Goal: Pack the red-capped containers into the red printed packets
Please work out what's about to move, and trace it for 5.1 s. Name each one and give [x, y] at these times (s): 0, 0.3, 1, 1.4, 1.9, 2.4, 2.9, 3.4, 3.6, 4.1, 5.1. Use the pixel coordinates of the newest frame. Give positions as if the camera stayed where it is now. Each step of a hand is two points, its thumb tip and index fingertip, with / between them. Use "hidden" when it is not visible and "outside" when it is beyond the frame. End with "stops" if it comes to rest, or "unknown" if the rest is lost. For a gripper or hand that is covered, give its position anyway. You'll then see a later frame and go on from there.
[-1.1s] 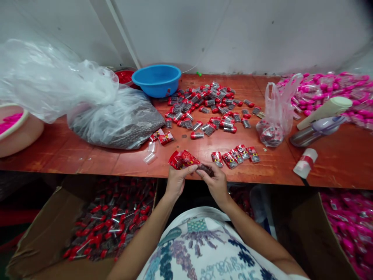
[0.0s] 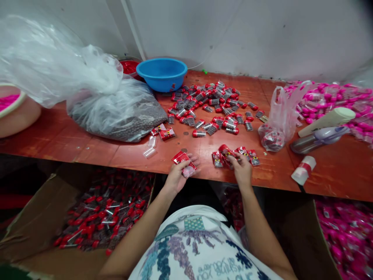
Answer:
stack of red printed packets: [183, 162] [182, 160] [161, 162] [166, 160] [169, 159] [167, 156] [169, 156] [174, 155] [179, 156] [192, 160] [169, 158]
red printed packet: [227, 152] [235, 151] hidden hidden hidden hidden hidden hidden hidden hidden hidden
red-capped container: [199, 134] [199, 134] [193, 140] [191, 150] [191, 157] [189, 164] [194, 163] [198, 161] [200, 162] [232, 155] hidden
red printed packet: hidden hidden hidden hidden [177, 162] [178, 157] [180, 155] [187, 155] [193, 158] [231, 154] hidden
red-capped container: [213, 129] [213, 129] [213, 129] [213, 129] [213, 129] [213, 129] [213, 129] [213, 129] [213, 129] [213, 129] [202, 142]
left hand: [193, 161]/[192, 155] [193, 159]/[190, 155] [168, 154]/[166, 155] [171, 154]/[169, 154] [177, 153]/[175, 153] [184, 157]/[179, 155] [189, 160]/[184, 157] [193, 159]/[190, 156] [197, 162]/[194, 158] [202, 162]/[198, 158] [176, 154]/[175, 154]
right hand: [230, 157]/[231, 153] [205, 160]/[203, 156] [198, 142]/[194, 138] [194, 156]/[191, 150] [194, 165]/[191, 155] [193, 169]/[191, 159] [196, 168]/[195, 160] [199, 166]/[200, 156] [202, 167]/[201, 157] [225, 157]/[228, 150] [201, 145]/[202, 135]

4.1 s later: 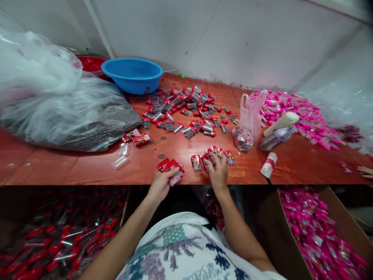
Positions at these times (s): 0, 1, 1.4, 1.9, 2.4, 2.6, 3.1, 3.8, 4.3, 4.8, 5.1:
stack of red printed packets: [169, 168] [143, 169] [141, 168] [138, 168] [137, 169] [137, 169] [141, 169] [140, 168] [139, 169] [142, 169] [141, 167]
red-capped container: [191, 133] [181, 147] [168, 165] [168, 165] [170, 165] [168, 167] [178, 165] [169, 171] [172, 171] [175, 170] [175, 169]
left hand: [180, 169]/[176, 165] [152, 163]/[149, 163] [154, 162]/[151, 162] [155, 165]/[152, 163] [154, 163]/[150, 163] [153, 163]/[149, 164] [157, 165]/[154, 165] [156, 164]/[155, 164] [159, 166]/[155, 164] [166, 170]/[161, 165] [164, 169]/[160, 162]
right hand: [203, 162]/[205, 154] [180, 151]/[180, 141] [166, 173]/[168, 161] [168, 173]/[169, 160] [168, 173]/[171, 160] [167, 174]/[170, 161] [167, 174]/[173, 163] [167, 176]/[169, 158] [167, 176]/[171, 168] [169, 175]/[171, 166] [172, 173]/[172, 162]

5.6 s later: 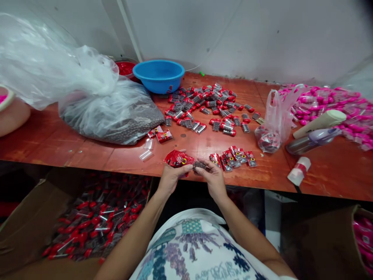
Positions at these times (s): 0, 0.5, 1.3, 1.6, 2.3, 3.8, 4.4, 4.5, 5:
red-capped container: [199, 164] [204, 163] [199, 165] [201, 166] [200, 166] [201, 170] [201, 171] [199, 172] [193, 168]
red printed packet: [184, 159] [194, 153] [189, 157] [189, 158] [188, 159] [187, 158] [185, 160] [185, 161] [181, 162]
left hand: [192, 166]/[186, 153] [192, 163]/[188, 157] [196, 165]/[190, 152] [197, 165]/[193, 162] [191, 161]/[187, 161] [195, 167]/[191, 162] [193, 168]/[189, 163] [193, 169]/[189, 166] [189, 170]/[186, 169]
right hand: [197, 169]/[198, 160] [205, 166]/[207, 158] [201, 170]/[202, 161] [201, 169]/[202, 162] [202, 168]/[201, 161] [198, 174]/[200, 167] [198, 174]/[201, 167] [197, 175]/[200, 167] [192, 171]/[194, 164]

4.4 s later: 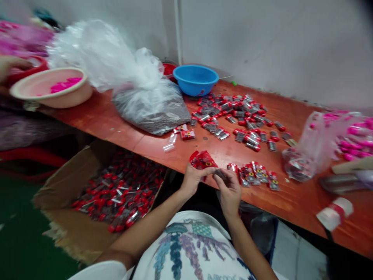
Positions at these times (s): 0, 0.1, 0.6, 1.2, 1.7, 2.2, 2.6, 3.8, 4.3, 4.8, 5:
stack of red printed packets: [196, 160] [196, 161] [193, 162] [192, 161] [190, 160] [192, 161] [197, 164] [228, 164] [266, 212] [259, 190] [240, 177]
bunch of filled red packets: [253, 175] [253, 175] [253, 175] [253, 175] [253, 175] [253, 175] [253, 175] [245, 169] [277, 217] hidden hidden
red-capped container: [220, 175] [218, 176] [212, 170] [213, 170] [213, 168] [215, 170] [216, 171] hidden hidden hidden hidden
left hand: [214, 170]/[210, 165] [214, 170]/[210, 167] [210, 170]/[206, 169] [210, 168]/[206, 165] [207, 162]/[203, 160] [210, 166]/[207, 163] [213, 173]/[210, 169] [237, 177]/[231, 158] [266, 226]/[273, 209] [275, 206]/[266, 191] [253, 184]/[247, 176]
right hand: [217, 177]/[220, 171] [216, 178]/[220, 172] [211, 173]/[214, 166] [213, 173]/[214, 167] [216, 173]/[217, 167] [217, 174]/[220, 169] [215, 175]/[218, 169] [258, 169]/[267, 158] [282, 223]/[292, 206] [265, 215]/[268, 208] [246, 187]/[248, 180]

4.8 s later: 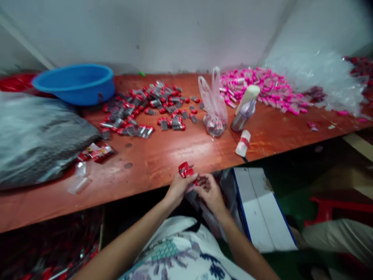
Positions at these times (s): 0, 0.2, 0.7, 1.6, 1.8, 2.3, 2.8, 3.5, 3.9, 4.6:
stack of red printed packets: [186, 170] [158, 173] [113, 182] [122, 174] [127, 173] [120, 178] [120, 180] [110, 180] [110, 181] [106, 184]
red-capped container: hidden hidden hidden [152, 154] [148, 173] [143, 179] [141, 181] [139, 181] [142, 180] [133, 184]
red printed packet: hidden hidden hidden hidden hidden hidden [126, 184] [119, 180] [117, 180] [114, 180]
left hand: [198, 175]/[194, 165] [169, 171]/[167, 165] [127, 175]/[120, 172] [137, 167]/[131, 164] [138, 167]/[132, 167] [136, 171]/[131, 171] [133, 171]/[129, 171] [131, 176]/[129, 175] [134, 180]/[132, 174] [131, 180]/[123, 170]
right hand: [197, 187]/[200, 178] [173, 175]/[174, 167] [139, 164]/[131, 159] [157, 156]/[155, 149] [153, 173]/[150, 169] [150, 179]/[147, 173] [149, 180]/[147, 174] [146, 180]/[148, 172] [145, 182]/[147, 175] [141, 185]/[138, 181]

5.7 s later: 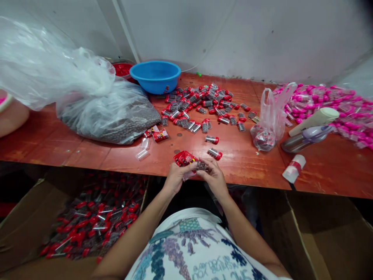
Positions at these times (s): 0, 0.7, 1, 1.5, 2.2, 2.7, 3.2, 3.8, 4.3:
stack of red printed packets: [180, 159] [190, 167] [189, 165] [184, 164] [178, 163] [176, 161] [175, 157] [175, 157] [181, 161]
red-capped container: [200, 165] [237, 160] [241, 160] stops
red printed packet: [190, 159] [235, 158] [241, 158] stops
red-capped container: [214, 154] [214, 154] [214, 154] [214, 154] [203, 164] [199, 162] [198, 167] stops
red printed packet: hidden hidden hidden hidden [184, 167] [185, 165] [187, 160] [186, 159] [190, 163]
left hand: [196, 164]/[194, 161] [198, 167]/[195, 158] [201, 165]/[196, 162] [195, 163]/[191, 161] [184, 157]/[183, 156] [186, 157]/[182, 157] [193, 161]/[188, 158] [195, 164]/[190, 161] [198, 168]/[194, 164]
right hand: [198, 172]/[199, 159] [235, 161]/[240, 155] [204, 169]/[202, 162] [199, 165]/[195, 156] [205, 166]/[202, 161] [198, 166]/[196, 163] [197, 167]/[193, 164] [197, 173]/[198, 158] [198, 173]/[196, 164]

